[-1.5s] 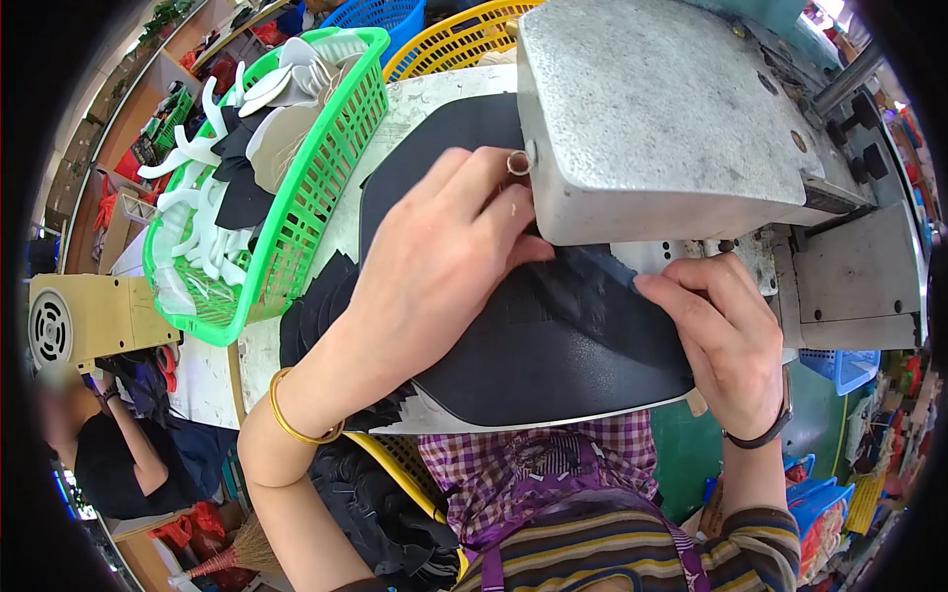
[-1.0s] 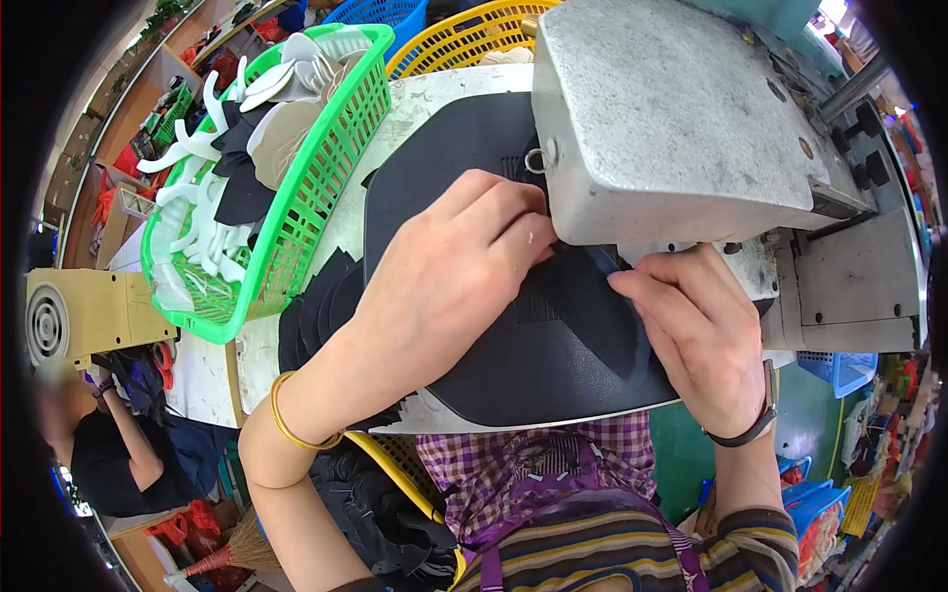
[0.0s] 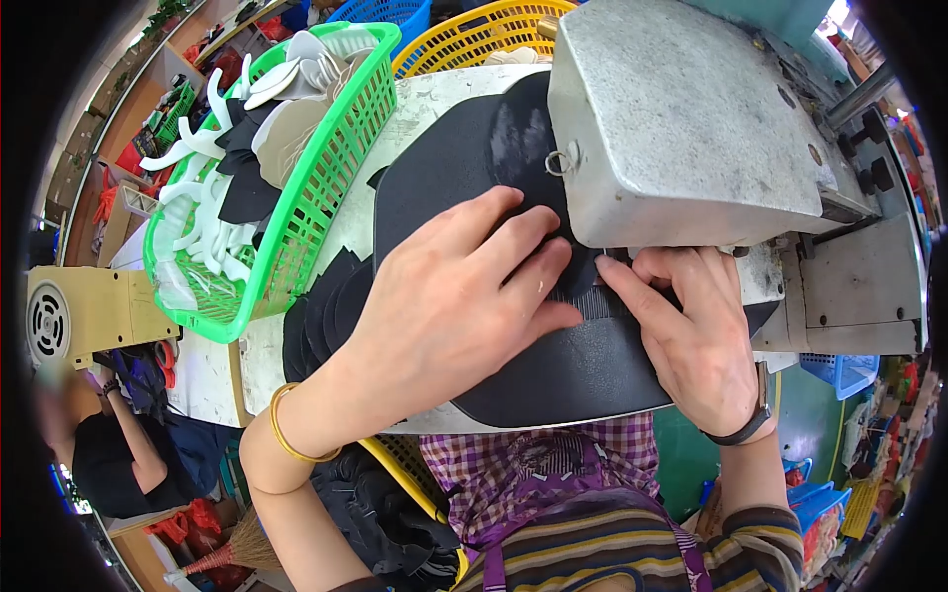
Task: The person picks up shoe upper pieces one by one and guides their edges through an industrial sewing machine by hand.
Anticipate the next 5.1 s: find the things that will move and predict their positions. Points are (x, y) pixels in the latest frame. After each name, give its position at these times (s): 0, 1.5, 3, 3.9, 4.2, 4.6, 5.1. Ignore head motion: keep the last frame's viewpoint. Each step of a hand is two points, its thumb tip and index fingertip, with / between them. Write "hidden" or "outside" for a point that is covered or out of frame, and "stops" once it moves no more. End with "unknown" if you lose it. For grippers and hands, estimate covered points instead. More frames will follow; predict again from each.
black curved shoe upper piece: (521, 155) (344, 344) (331, 323) stops
black curved shoe upper piece: hidden hidden (474, 492) (555, 395) (587, 379) (570, 351) (568, 349)
left hand: (556, 322)/(555, 250) (316, 331)/(293, 314) (512, 520)/(538, 516) (503, 407)/(489, 364) (541, 412)/(563, 357) (529, 379)/(556, 322) (520, 374)/(558, 318)
right hand: (642, 324)/(613, 269) (482, 278)/(483, 265) (575, 435)/(535, 422) (653, 332)/(589, 311) (644, 337)/(608, 295) (631, 322)/(606, 266) (631, 321)/(608, 261)

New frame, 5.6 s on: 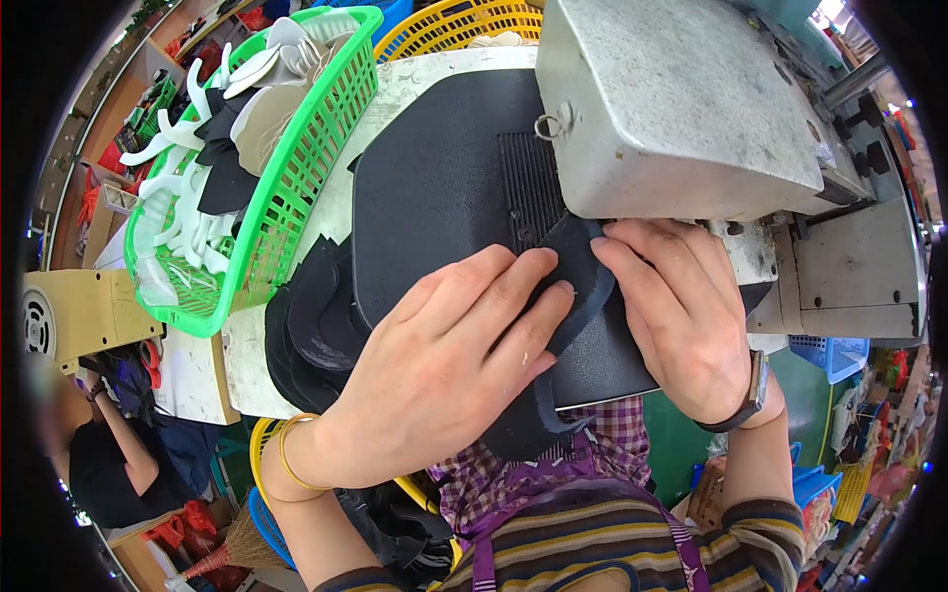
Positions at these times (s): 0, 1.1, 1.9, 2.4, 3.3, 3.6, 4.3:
black curved shoe upper piece: (560, 326) (580, 343) (598, 275) (593, 269) (564, 263) (550, 210) (441, 136)
left hand: (521, 367)/(557, 292) (552, 337)/(549, 233) (549, 256)/(545, 187) (533, 240)/(533, 200) (529, 253)/(532, 212) (523, 279)/(532, 236) (572, 344)/(540, 215)
right hand: (629, 301)/(607, 240) (647, 305)/(625, 247) (676, 303)/(677, 262) (681, 294)/(673, 257) (633, 306)/(603, 257) (633, 303)/(596, 254) (627, 304)/(598, 247)

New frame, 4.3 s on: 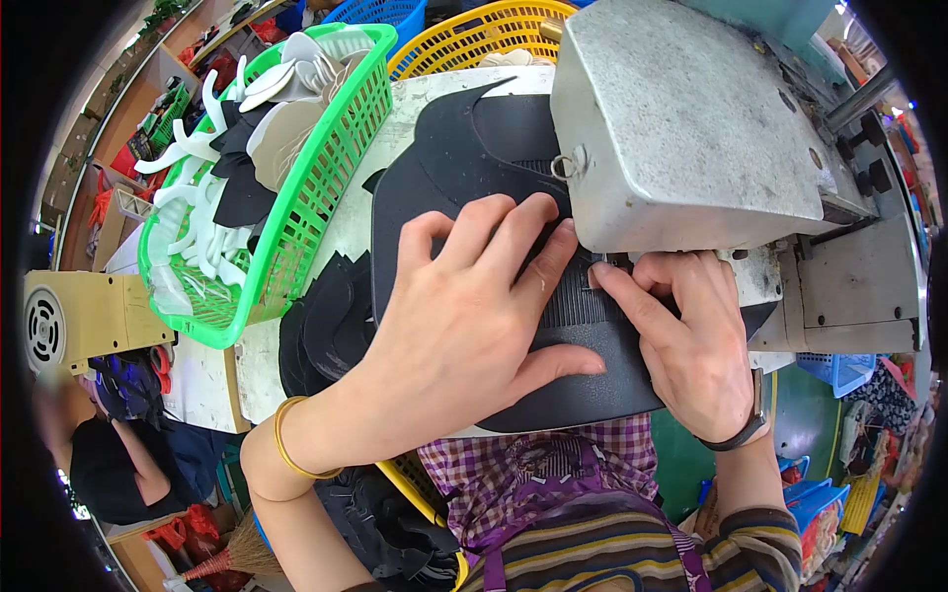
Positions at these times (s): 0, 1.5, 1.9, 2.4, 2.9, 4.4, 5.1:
black curved shoe upper piece: (459, 163) (330, 322) stops
black curved shoe upper piece: hidden (445, 398) (552, 473) (565, 378) (565, 358) (558, 357) (615, 321)
left hand: (584, 366)/(555, 242) (448, 368)/(455, 314) (510, 491)/(549, 438) (532, 396)/(550, 330) (534, 374)/(551, 303) (532, 342)/(567, 280) (563, 341)/(577, 259)
right hand: (637, 327)/(609, 273) (482, 453)/(452, 432) (606, 415)/(563, 399) (625, 338)/(603, 285) (635, 325)/(608, 270) (635, 319)/(614, 263) (681, 331)/(667, 296)

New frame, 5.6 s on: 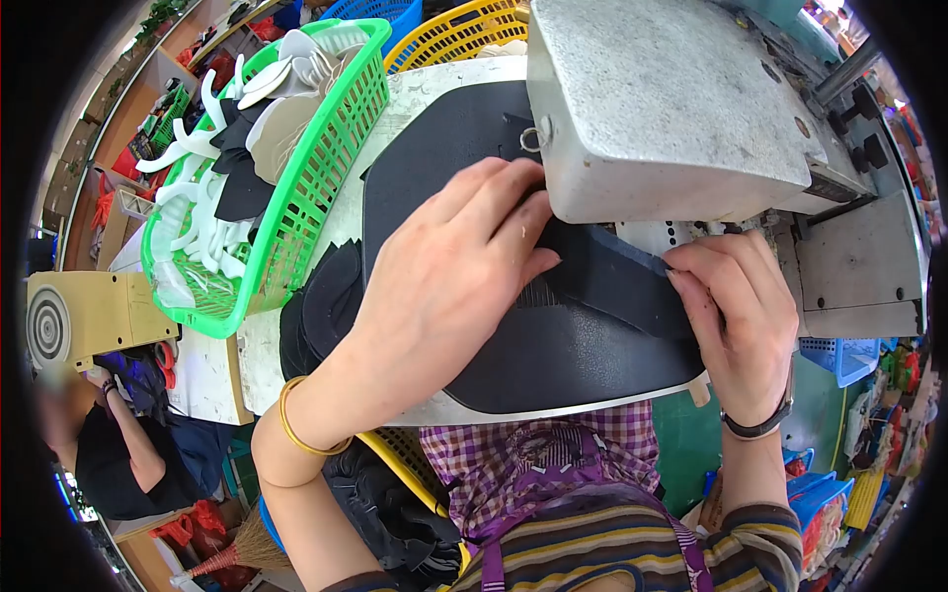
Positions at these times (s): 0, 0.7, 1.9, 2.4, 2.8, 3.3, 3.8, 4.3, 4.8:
black curved shoe upper piece: (595, 269) (581, 269) (503, 151) (423, 147) (363, 233) (335, 277) (325, 293) (332, 330) (332, 330)
black curved shoe upper piece: hidden hidden hidden hidden hidden hidden hidden (463, 269) (436, 350)
left hand: (532, 263)/(535, 207) (533, 267)/(534, 217) (538, 296)/(543, 239) (571, 357)/(535, 226) (537, 437)/(511, 302) (337, 290)/(329, 272) (426, 352)/(392, 310) (395, 370)/(365, 328) (399, 315)/(446, 309)
right hand: (676, 283)/(676, 259) (635, 292)/(640, 262) (630, 306)/(597, 249) (632, 304)/(596, 250) (587, 364)/(547, 300) (540, 457)/(495, 458) (441, 283)/(428, 247) (493, 282)/(482, 254) (505, 403)/(455, 402)

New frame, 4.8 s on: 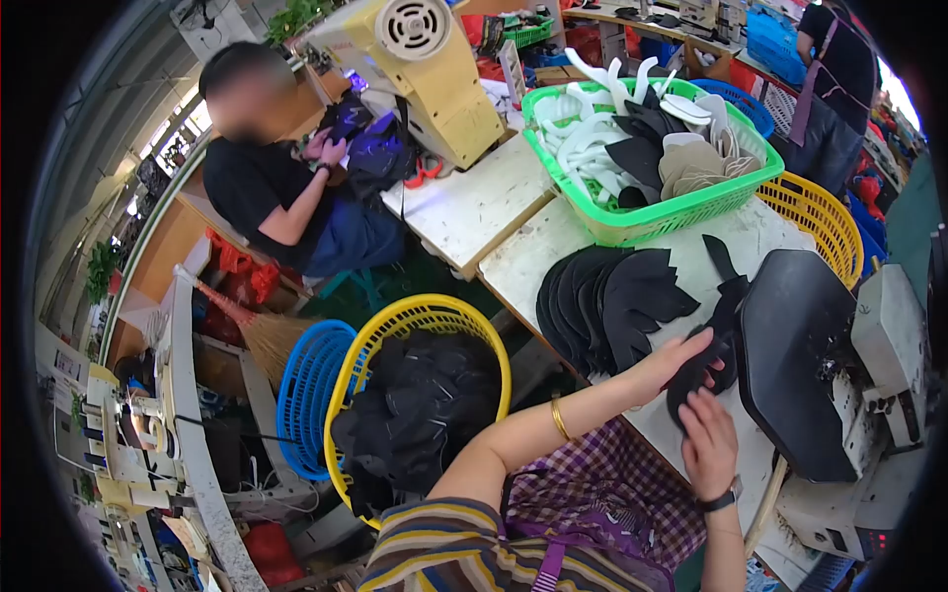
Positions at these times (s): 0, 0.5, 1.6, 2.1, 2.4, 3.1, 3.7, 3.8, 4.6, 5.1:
black curved shoe upper piece: (699, 370) (712, 445) (755, 427) (757, 420) (749, 415) (759, 436) (790, 416) (794, 412) (794, 400) (793, 396)
left hand: (706, 331)/(719, 355) (767, 431)/(803, 384) (774, 419)/(803, 385) (774, 414)/(808, 379) (775, 402)/(812, 368) (783, 396)/(817, 363) (804, 389)/(825, 350) (807, 383)/(826, 348) (808, 363)/(823, 339) (807, 359)/(825, 339)
right hand: (692, 439)/(683, 408) (786, 438)/(796, 419) (814, 415)/(825, 380) (817, 418)/(831, 378) (819, 417)/(832, 377) (820, 418)/(831, 378) (827, 437)/(844, 408) (834, 436)/(848, 411) (823, 421)/(840, 400) (807, 421)/(831, 386)

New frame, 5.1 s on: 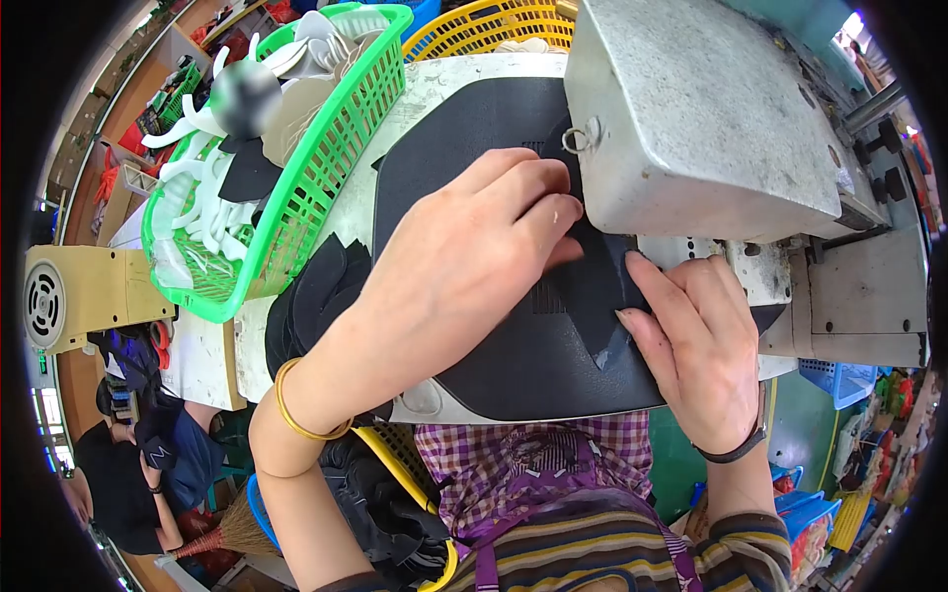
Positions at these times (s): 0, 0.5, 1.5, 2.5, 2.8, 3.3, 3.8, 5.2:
black curved shoe upper piece: (595, 274) (576, 219) (455, 138) (332, 308) (344, 308) stops
left hand: (553, 258)/(566, 204) (550, 289)/(573, 241) (595, 333)/(546, 199) (323, 319)/(269, 289) (446, 371)/(453, 361) (484, 318)/(516, 347) (514, 429)/(523, 418) (490, 502)/(492, 477)
right hand: (629, 325)/(633, 261) (625, 329)/(617, 261) (638, 325)/(615, 260) (487, 279)/(487, 269) (507, 265)/(513, 244) (524, 259)/(526, 239) (518, 224)/(522, 203) (653, 369)/(580, 321)

